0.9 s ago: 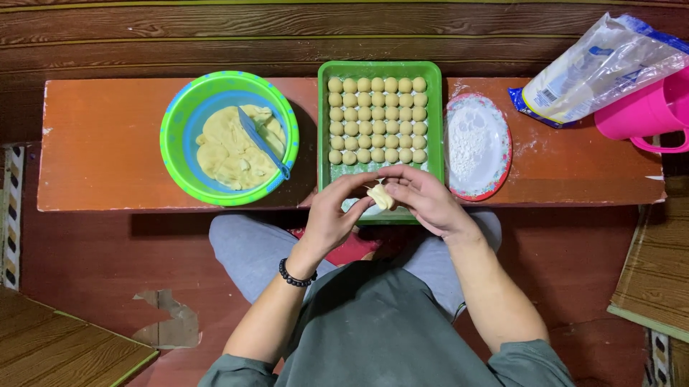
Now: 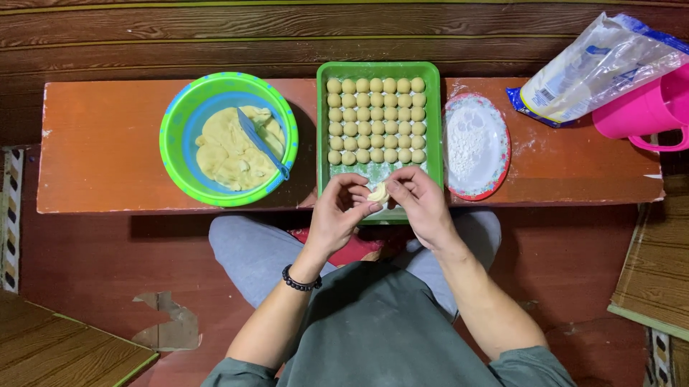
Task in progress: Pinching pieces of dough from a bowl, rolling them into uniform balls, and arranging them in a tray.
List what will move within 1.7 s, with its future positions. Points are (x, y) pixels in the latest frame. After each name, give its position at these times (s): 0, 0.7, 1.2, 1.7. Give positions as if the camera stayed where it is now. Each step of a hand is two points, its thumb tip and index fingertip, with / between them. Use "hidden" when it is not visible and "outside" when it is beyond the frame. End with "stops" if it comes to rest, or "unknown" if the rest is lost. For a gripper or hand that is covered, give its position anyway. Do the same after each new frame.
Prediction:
left hand: (382, 206)/(367, 179) (356, 180)/(372, 174) (360, 185)/(384, 170) (324, 175)/(364, 154)
right hand: (392, 182)/(389, 176) (379, 189)/(379, 181) (343, 214)/(343, 159) (320, 252)/(322, 176)

